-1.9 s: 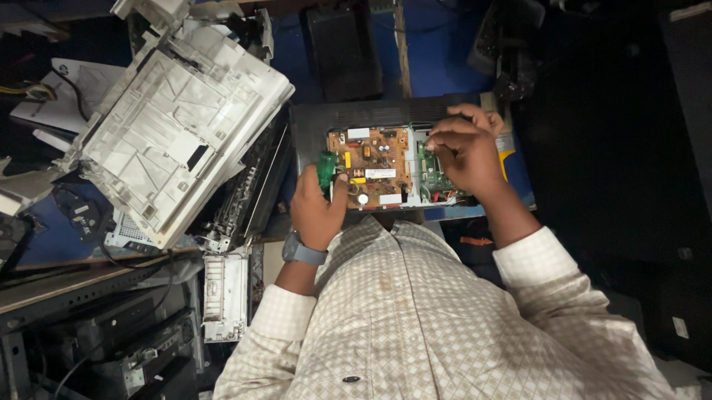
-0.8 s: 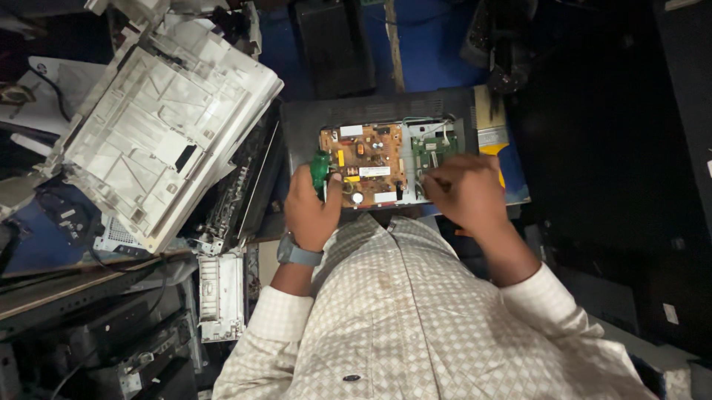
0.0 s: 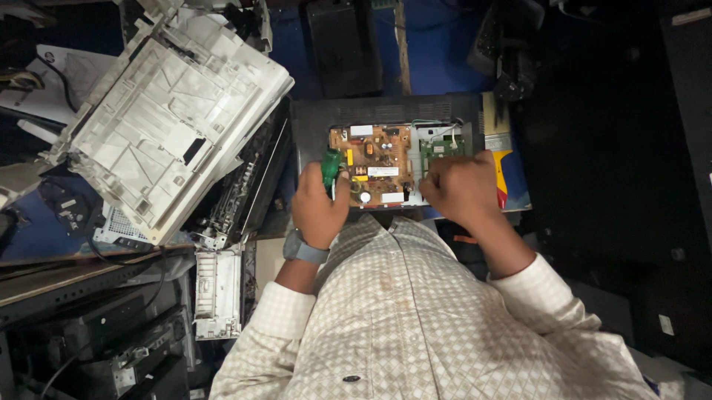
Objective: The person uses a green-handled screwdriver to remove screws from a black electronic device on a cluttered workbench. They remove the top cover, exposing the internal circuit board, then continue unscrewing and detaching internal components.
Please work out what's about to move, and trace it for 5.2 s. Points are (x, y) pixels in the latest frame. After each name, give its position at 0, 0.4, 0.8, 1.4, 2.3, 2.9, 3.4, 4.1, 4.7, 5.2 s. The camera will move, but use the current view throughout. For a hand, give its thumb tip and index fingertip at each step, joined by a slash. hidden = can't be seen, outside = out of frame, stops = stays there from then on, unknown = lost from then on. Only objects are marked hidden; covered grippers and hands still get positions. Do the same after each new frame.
green-handled screwdriver: (330, 170) (332, 171) (330, 169) (330, 169) (329, 168) (329, 169) (334, 170) (334, 163) (332, 162) (340, 151)
left hand: (344, 175)/(328, 172) (345, 175)/(328, 174) (343, 176)/(327, 173) (344, 176)/(329, 171) (343, 175)/(329, 170) (345, 172)/(331, 169) (346, 174)/(333, 164) (347, 168)/(330, 160) (343, 166)/(328, 164) (352, 167)/(329, 147)
right hand: (425, 180)/(440, 188) (428, 180)/(439, 186) (444, 180)/(449, 181) (418, 189)/(426, 178) (433, 201)/(436, 180) (465, 192)/(465, 179) (471, 191)/(471, 186) (468, 191)/(462, 185) (447, 188)/(459, 191) (452, 198)/(451, 187)

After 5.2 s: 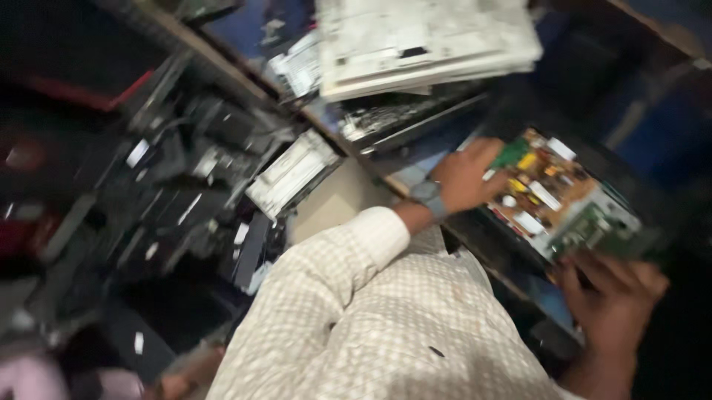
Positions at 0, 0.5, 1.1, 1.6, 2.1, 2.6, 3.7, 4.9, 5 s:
green-handled screwdriver: (508, 157) (491, 149) (479, 151) (484, 155) (485, 157) (485, 160) (482, 154) (703, 310) (711, 305)
left hand: (506, 177)/(503, 146) (488, 168)/(483, 138) (480, 164)/(474, 139) (486, 168)/(477, 153) (488, 169)/(483, 152) (490, 169)/(484, 154) (489, 166)/(491, 151) (640, 295)/(708, 278) (667, 300)/outside
right hand: (566, 271)/(577, 262) (556, 254)/(561, 243) (553, 265)/(548, 244) (560, 270)/(553, 248) (562, 273)/(557, 248) (563, 283)/(564, 253) (556, 281)/(576, 273) (685, 308)/outside (684, 297)/outside

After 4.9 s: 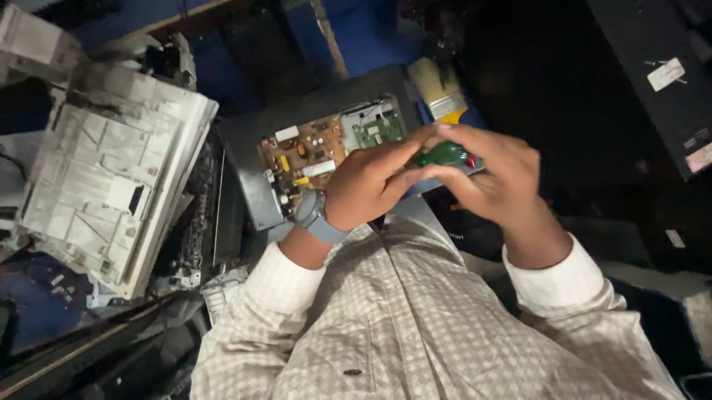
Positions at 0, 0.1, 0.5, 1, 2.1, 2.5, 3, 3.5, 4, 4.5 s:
green-handled screwdriver: (441, 156) (436, 151) (435, 154) (436, 158) (417, 169) (435, 165) (430, 171) (428, 161) (424, 170) (432, 166)
left hand: (420, 176)/(429, 127) (426, 168)/(432, 119) (421, 170)/(425, 130) (423, 173)/(431, 135) (429, 184)/(420, 152) (432, 179)/(425, 128) (429, 184)/(425, 147) (427, 177)/(426, 150) (432, 184)/(434, 170) (436, 181)/(439, 157)
right hand: (426, 172)/(444, 128) (420, 165)/(435, 121) (416, 172)/(431, 122) (419, 176)/(430, 129) (447, 170)/(462, 187) (457, 140)/(436, 157) (498, 142)/(480, 185) (444, 159)/(430, 151) (432, 162)/(441, 170) (469, 175)/(445, 145)

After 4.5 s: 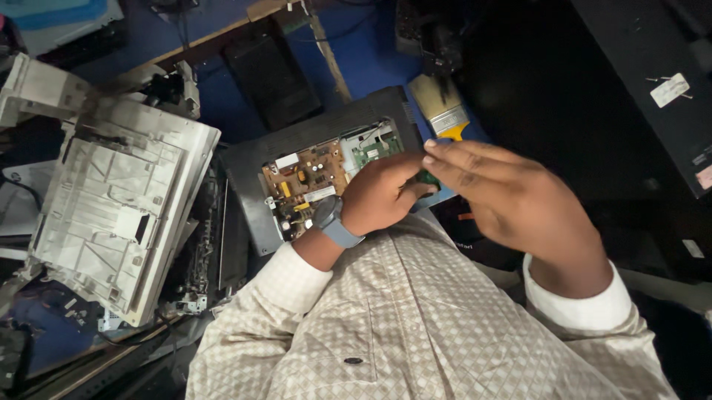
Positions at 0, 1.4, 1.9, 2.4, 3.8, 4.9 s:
green-handled screwdriver: (426, 178) (442, 189) (438, 190) (433, 193) (437, 186) (431, 186)
left hand: (434, 191)/(435, 166) (438, 186)/(428, 179) (445, 182)/(426, 180) (446, 191)/(426, 178) (425, 195)/(419, 185) (407, 198)/(404, 190)
right hand: (463, 188)/(435, 160) (445, 174)/(449, 190) (448, 190)/(461, 197) (441, 198)/(462, 203) (447, 175)/(450, 171) (437, 181)/(444, 180)

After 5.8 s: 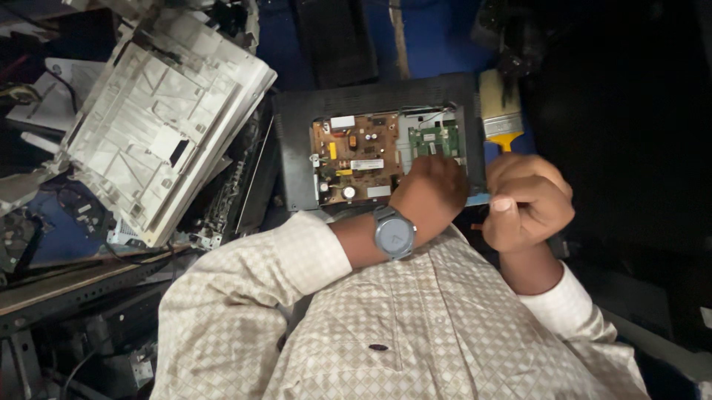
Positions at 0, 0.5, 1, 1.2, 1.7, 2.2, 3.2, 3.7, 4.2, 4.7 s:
green-handled screwdriver: (489, 191) (487, 171) (494, 169) (478, 185) (501, 176) (463, 175) (473, 177) (445, 185) (416, 183) (401, 182)
left hand: (448, 198)/(448, 189) (473, 192)/(485, 152) (482, 193)/(473, 169) (488, 203)/(467, 175) (486, 191)/(485, 167) (465, 185)/(483, 160) (477, 190)/(494, 158) (478, 193)/(447, 174) (458, 182)/(426, 173) (443, 180)/(412, 174)
right hand: (494, 195)/(496, 195) (626, 165)/(543, 190) (484, 187)/(510, 159) (477, 211)/(497, 172) (492, 213)/(485, 174) (512, 216)/(482, 183) (507, 193)/(486, 145) (476, 197)/(471, 169) (465, 190)/(470, 188) (455, 189)/(454, 179)

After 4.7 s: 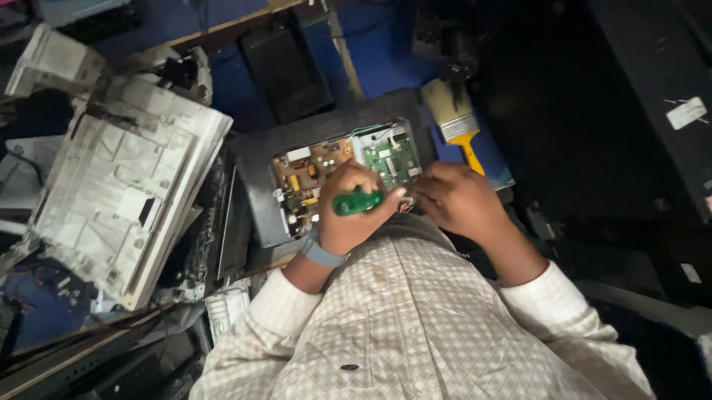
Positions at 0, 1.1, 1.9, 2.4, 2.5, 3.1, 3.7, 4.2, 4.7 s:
green-handled screwdriver: (362, 202) (298, 210) (392, 203) (385, 186) (385, 184) (385, 186) (385, 195) (378, 202) (367, 207)
left hand: (401, 192)/(369, 193) (341, 203)/(311, 188) (396, 218)/(391, 197) (393, 205)/(385, 189) (392, 201)/(384, 188) (393, 203)/(385, 187) (390, 208)/(390, 203) (395, 209)/(379, 200) (383, 209)/(388, 193)
right hand: (417, 198)/(414, 188) (664, 103)/(671, 93) (396, 223)/(392, 177) (391, 205)/(382, 169) (390, 201)/(381, 167) (391, 201)/(380, 168) (392, 206)/(387, 179) (388, 197)/(376, 198) (365, 226)/(381, 203)

